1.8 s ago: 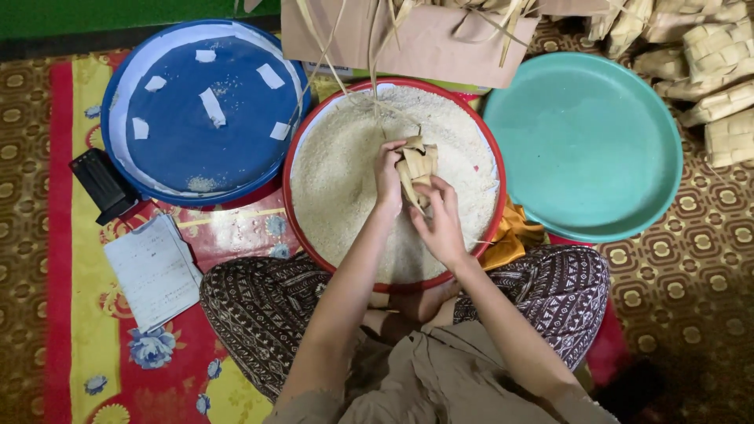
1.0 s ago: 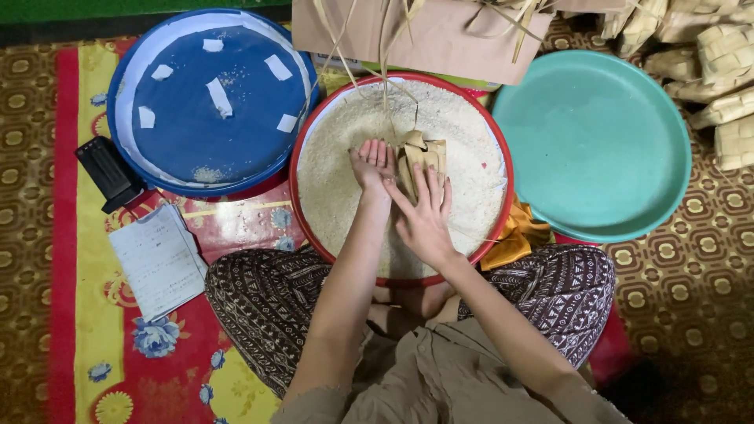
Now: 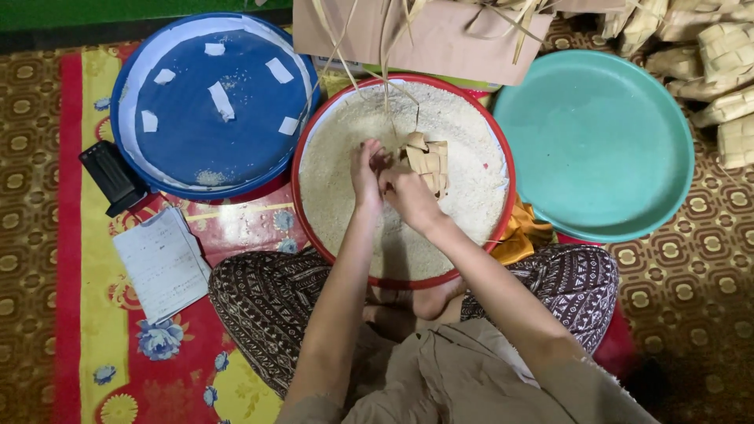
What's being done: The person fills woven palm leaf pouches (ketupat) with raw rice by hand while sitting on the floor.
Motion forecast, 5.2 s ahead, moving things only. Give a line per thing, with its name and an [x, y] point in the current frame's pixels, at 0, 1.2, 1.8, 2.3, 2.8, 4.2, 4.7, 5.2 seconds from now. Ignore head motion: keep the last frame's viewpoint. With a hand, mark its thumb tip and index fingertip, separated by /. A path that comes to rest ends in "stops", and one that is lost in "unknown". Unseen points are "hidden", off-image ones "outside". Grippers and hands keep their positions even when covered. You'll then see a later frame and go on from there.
left hand: [367, 142]/[373, 139] [413, 159]/[409, 148] [414, 159]/[411, 151] [416, 165]/[411, 161] [422, 179]/[419, 166] [426, 190]/[425, 178] [405, 169]/[400, 161] [368, 150]/[374, 142]
right hand: [390, 188]/[382, 189] [404, 176]/[417, 142] [401, 171]/[420, 145] [406, 169]/[420, 146] [417, 178]/[413, 143] [414, 168]/[417, 147] [404, 176]/[417, 149] [397, 175]/[420, 153]

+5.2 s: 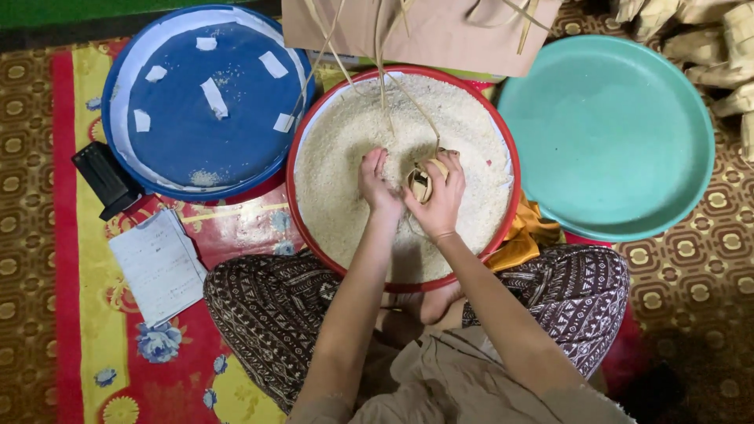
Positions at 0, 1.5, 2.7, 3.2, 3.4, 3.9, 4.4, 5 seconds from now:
left hand: [368, 157]/[374, 148] [355, 153]/[365, 159] [359, 157]/[375, 155] [449, 159]/[463, 157] [410, 160]/[416, 154] [360, 167]/[372, 165] [426, 153]/[447, 151] [364, 173]/[372, 160]

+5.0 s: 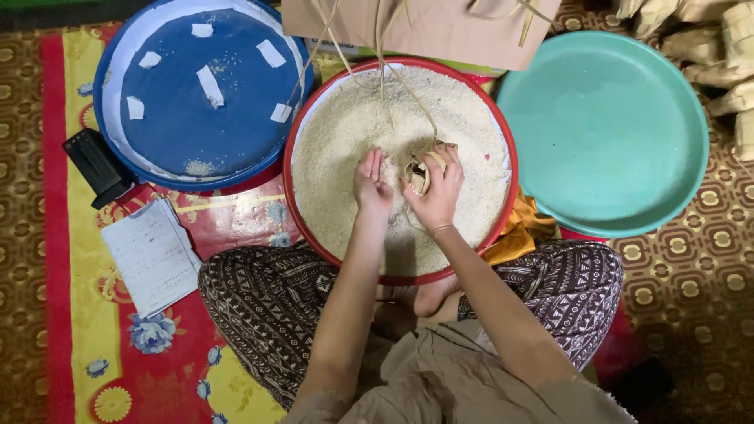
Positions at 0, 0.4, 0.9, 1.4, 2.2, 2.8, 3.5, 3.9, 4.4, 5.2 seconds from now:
left hand: [362, 162]/[370, 149] [401, 127]/[424, 125] [373, 149]/[383, 142] [358, 141]/[374, 137] [373, 161]/[383, 154] [396, 125]/[423, 123] [344, 180]/[347, 171] [348, 156]/[361, 161] [393, 125]/[419, 130] [360, 153]/[372, 143]

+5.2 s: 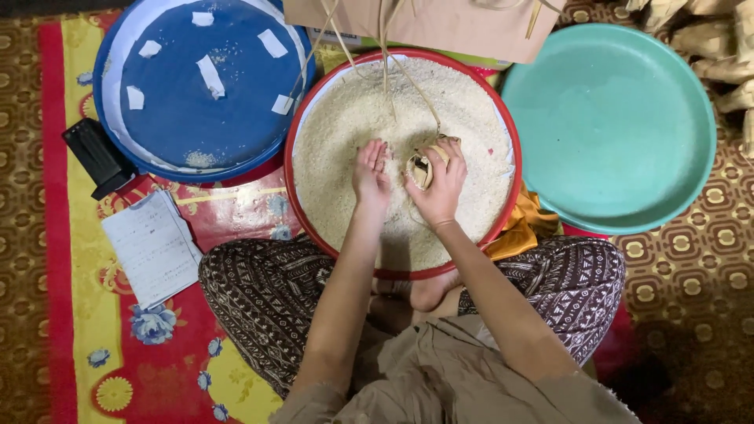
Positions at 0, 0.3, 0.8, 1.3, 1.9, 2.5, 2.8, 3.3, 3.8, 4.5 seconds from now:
left hand: [361, 147]/[373, 138] [367, 128]/[391, 117] [408, 131]/[427, 129] [372, 143]/[390, 137] [406, 127]/[435, 128] [369, 151]/[377, 140] [363, 153]/[368, 153] [425, 130]/[449, 133] [383, 151]/[392, 144] [386, 123]/[416, 115]

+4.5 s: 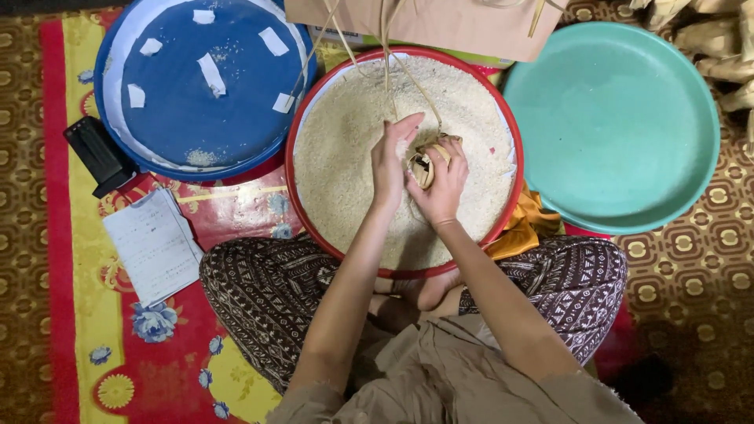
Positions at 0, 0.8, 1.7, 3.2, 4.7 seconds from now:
left hand: [387, 121]/[417, 112] [369, 158]/[380, 145] [407, 151]/[423, 146] [392, 130]/[407, 124] [386, 137]/[397, 134]

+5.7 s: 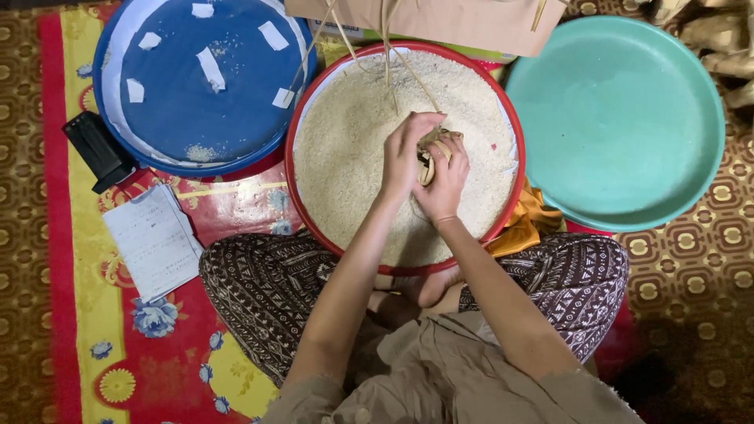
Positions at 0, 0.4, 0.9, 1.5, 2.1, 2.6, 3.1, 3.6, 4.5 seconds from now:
left hand: [415, 114]/[442, 117] [396, 134]/[407, 128] [363, 135]/[372, 133] [424, 124]/[442, 116] [367, 144]/[374, 134] [408, 115]/[443, 117] [371, 143]/[389, 138] [360, 130]/[385, 121] [401, 165]/[404, 159]

